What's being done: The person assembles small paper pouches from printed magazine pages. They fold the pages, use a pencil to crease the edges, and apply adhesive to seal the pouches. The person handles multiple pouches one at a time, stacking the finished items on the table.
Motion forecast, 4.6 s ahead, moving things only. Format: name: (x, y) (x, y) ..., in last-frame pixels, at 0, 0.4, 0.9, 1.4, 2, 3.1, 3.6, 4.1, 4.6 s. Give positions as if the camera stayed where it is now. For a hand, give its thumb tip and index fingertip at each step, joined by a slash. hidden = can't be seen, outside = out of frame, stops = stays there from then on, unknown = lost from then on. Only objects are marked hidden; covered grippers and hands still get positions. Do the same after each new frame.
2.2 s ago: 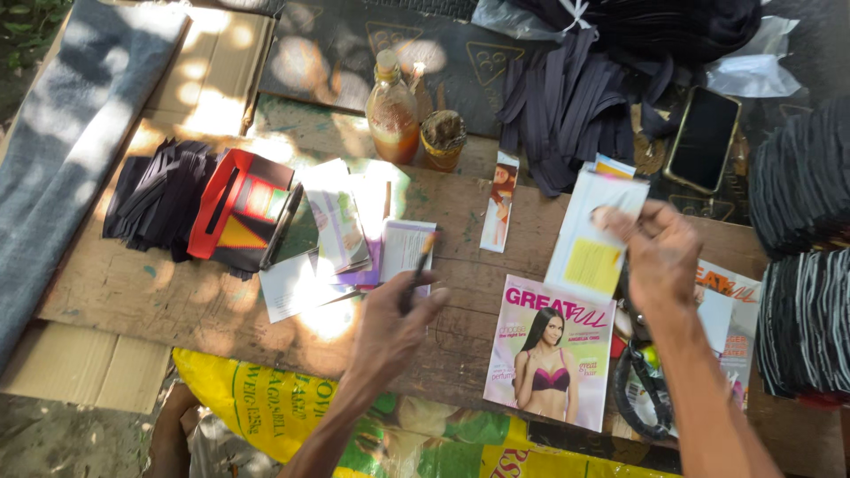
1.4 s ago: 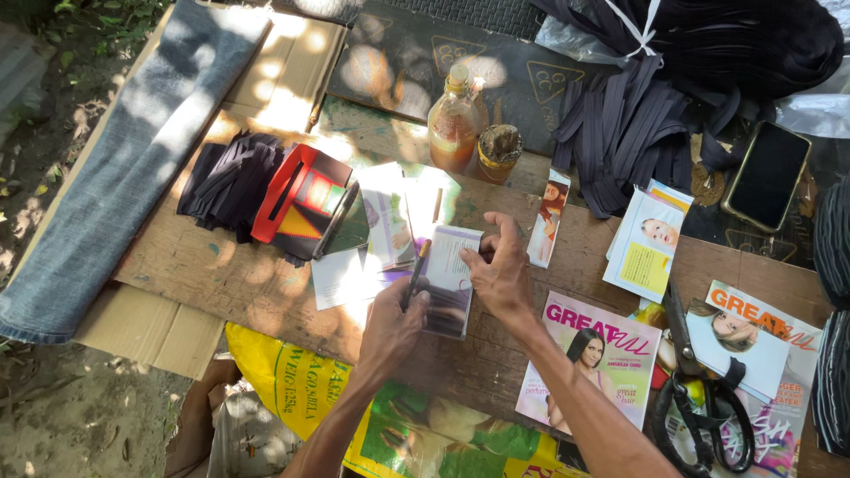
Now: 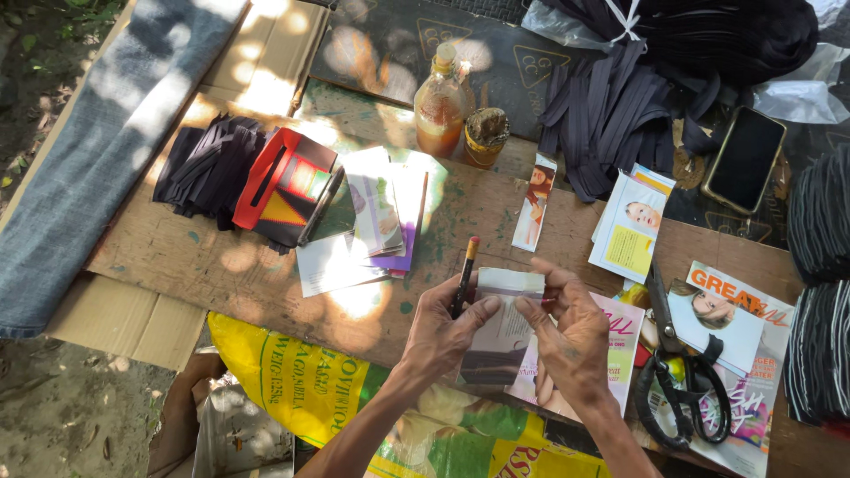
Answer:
black pencil with orange end: (465, 278) (454, 270) (453, 275) (462, 274) (464, 276) (477, 277) (476, 325) (492, 317) (476, 284)
folded text page with dark photo at one end: (502, 327) (495, 318) (496, 320) (503, 330) (509, 332) (505, 326) (546, 313) (535, 324) (517, 340)
left hand: (498, 302)/(496, 285) (489, 290)/(485, 277) (485, 287)/(483, 280) (495, 294)/(490, 276) (495, 297)/(493, 273) (500, 294)/(498, 280) (500, 353)/(512, 350) (511, 335)/(506, 341) (509, 304)/(510, 295)
right hand: (519, 304)/(534, 263) (525, 322)/(537, 285) (521, 322)/(532, 285) (527, 309)/(528, 297) (528, 312)/(527, 283) (516, 301)/(527, 264) (564, 279)/(593, 245) (554, 281)/(575, 253) (526, 298)/(538, 268)

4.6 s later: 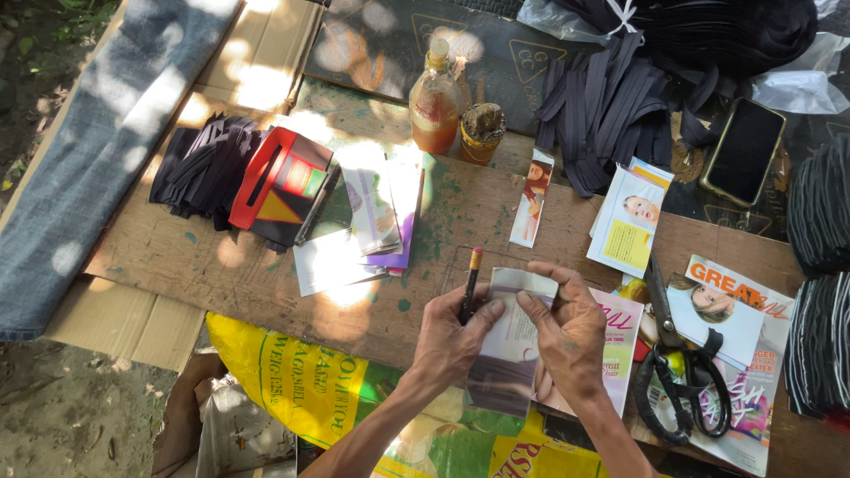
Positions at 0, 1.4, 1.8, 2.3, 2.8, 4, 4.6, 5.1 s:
black pencil with orange end: (470, 285) (463, 291) (462, 288) (467, 300) (393, 267) (453, 275) (469, 255) (462, 253)
folded text page with dark photo at one end: (510, 340) (495, 337) (494, 335) (493, 338) (491, 355) (489, 337) (480, 312) (478, 312)
folded white page with lavender border: hidden hidden hidden hidden (444, 304) (390, 292) stops
pink GREAT magazine cover: (591, 353) (591, 353) (591, 353) (591, 353) (591, 353) (591, 353) (591, 353) (578, 337)
left hand: (503, 304)/(504, 296) (491, 305)/(495, 292) (491, 303)/(484, 278) (491, 313)/(499, 295) (432, 278)/(432, 264) (473, 300)/(472, 298) (470, 273)/(465, 275) (470, 275)/(462, 273)
right hand: (520, 298)/(531, 268) (519, 305)/(525, 289) (521, 301)/(529, 295) (515, 312)/(513, 302) (536, 315)/(536, 298) (504, 293)/(503, 276) (607, 369)/(629, 308) (617, 329)/(628, 313)

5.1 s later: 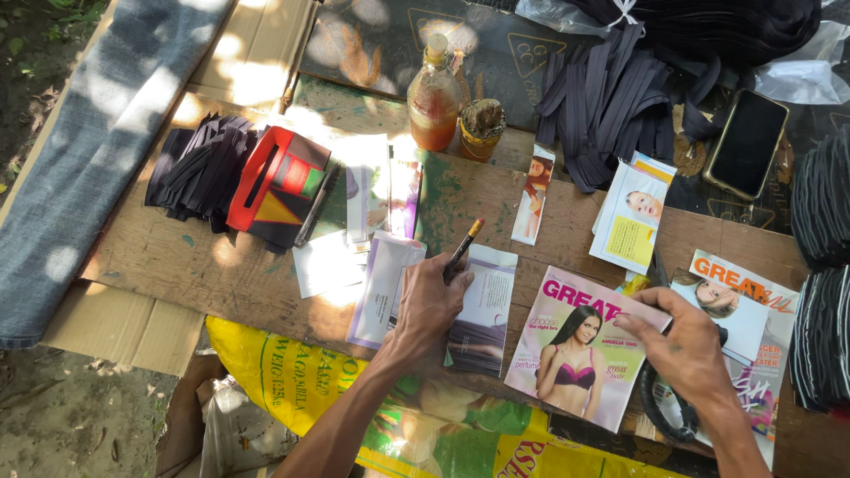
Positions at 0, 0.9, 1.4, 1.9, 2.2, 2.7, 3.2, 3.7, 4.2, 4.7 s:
black pencil with orange end: (462, 250) (459, 262) (471, 257) (474, 256) (476, 255) (477, 256) (478, 257) (477, 258) (478, 259) (461, 254)
folded text page with dark photo at one end: (479, 309) (474, 288) (479, 279) (485, 275) (485, 275) (485, 277) (485, 278) (483, 279) (482, 280) (492, 273)
pink GREAT magazine cover: (584, 348) (540, 317) (541, 313) (541, 310) (541, 311) (541, 309) (541, 309) (538, 310) (536, 306) (546, 301)
left hand: (470, 272)/(462, 270) (476, 299)/(464, 290) (486, 302)/(468, 291) (488, 302)/(470, 290) (487, 302)/(469, 290) (487, 303)/(469, 290) (487, 304)/(469, 291) (486, 305)/(469, 291) (485, 306)/(467, 290) (481, 256)/(479, 254)
right hand: (620, 324)/(631, 307) (566, 282)/(574, 266) (568, 282)/(576, 267) (569, 283)/(576, 269) (568, 283)/(576, 269) (568, 286)/(582, 265) (566, 286)/(582, 265) (566, 285)/(583, 261) (502, 336)/(504, 261) (486, 353)/(510, 256)

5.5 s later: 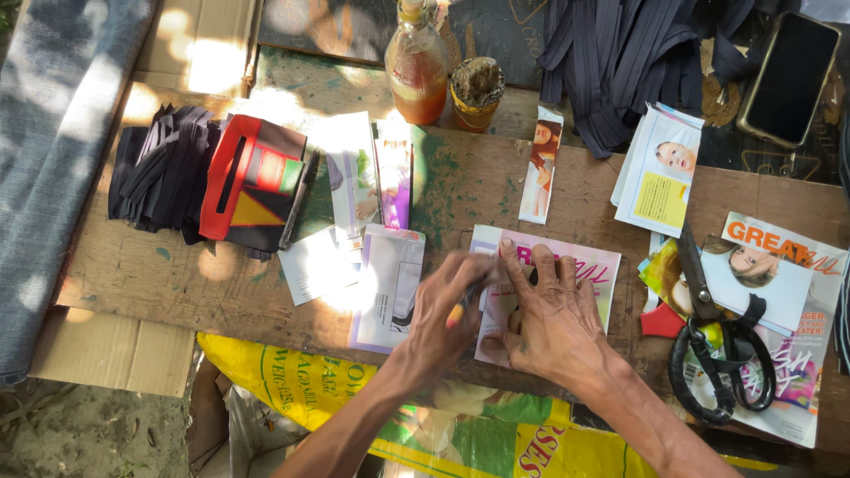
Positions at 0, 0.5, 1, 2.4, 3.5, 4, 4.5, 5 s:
black pencil with orange end: (470, 296) (451, 390) (463, 330) (468, 259) (482, 250) stops
folded text page with dark photo at one end: (481, 244) (481, 244) (481, 244) (491, 292) stops
pink GREAT magazine cover: (547, 305) (549, 306) (548, 309) (568, 312) (568, 317) stops
left hand: (483, 287)/(492, 264) (466, 381)/(473, 355) (475, 326)/(484, 311) (473, 289)/(474, 275) (502, 309)/(478, 270) stops
right hand: (495, 344)/(505, 239) (489, 346)/(508, 242) (499, 340)/(508, 242) (589, 262)/(589, 248) (587, 265)/(586, 250) (588, 265)/(588, 248) (530, 334)/(550, 266) (511, 350)/(537, 256)

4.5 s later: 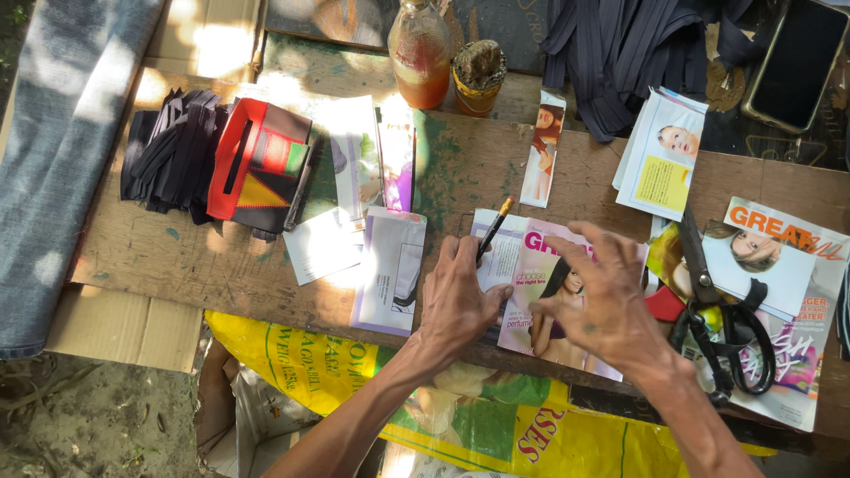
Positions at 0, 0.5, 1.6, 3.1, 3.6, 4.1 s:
black pencil with orange end: (490, 232) (492, 233) (493, 233) (439, 201) (486, 245) (484, 353)
left hand: (508, 291)/(482, 252) (507, 291)/(483, 252) (503, 294)/(481, 254) (467, 226)/(472, 236) (513, 237)/(512, 223) (487, 357)/(511, 317)
right hand: (534, 315)/(555, 247) (515, 330)/(541, 237) (544, 341)/(563, 246) (514, 328)/(531, 228) (514, 330)/(529, 225) (519, 323)/(533, 224)

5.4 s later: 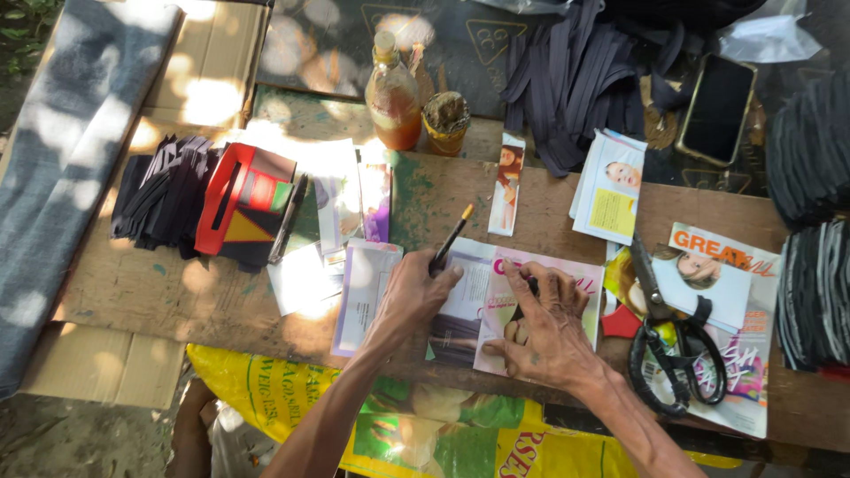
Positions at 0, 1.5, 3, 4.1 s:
black pencil with orange end: (450, 239) (352, 250) (428, 268) (438, 268)
folded text page with dark photo at one end: (461, 300) (609, 204) stops
folded white page with lavender border: (364, 297) (374, 298) (457, 326) (460, 329)
left hand: (457, 266)/(442, 272) (374, 281)/(353, 284) (450, 290)/(445, 269) (457, 292)/(453, 273)
right hand: (489, 356)/(506, 267) (515, 282)/(514, 270) (487, 295)/(490, 260) (485, 302)/(503, 269)

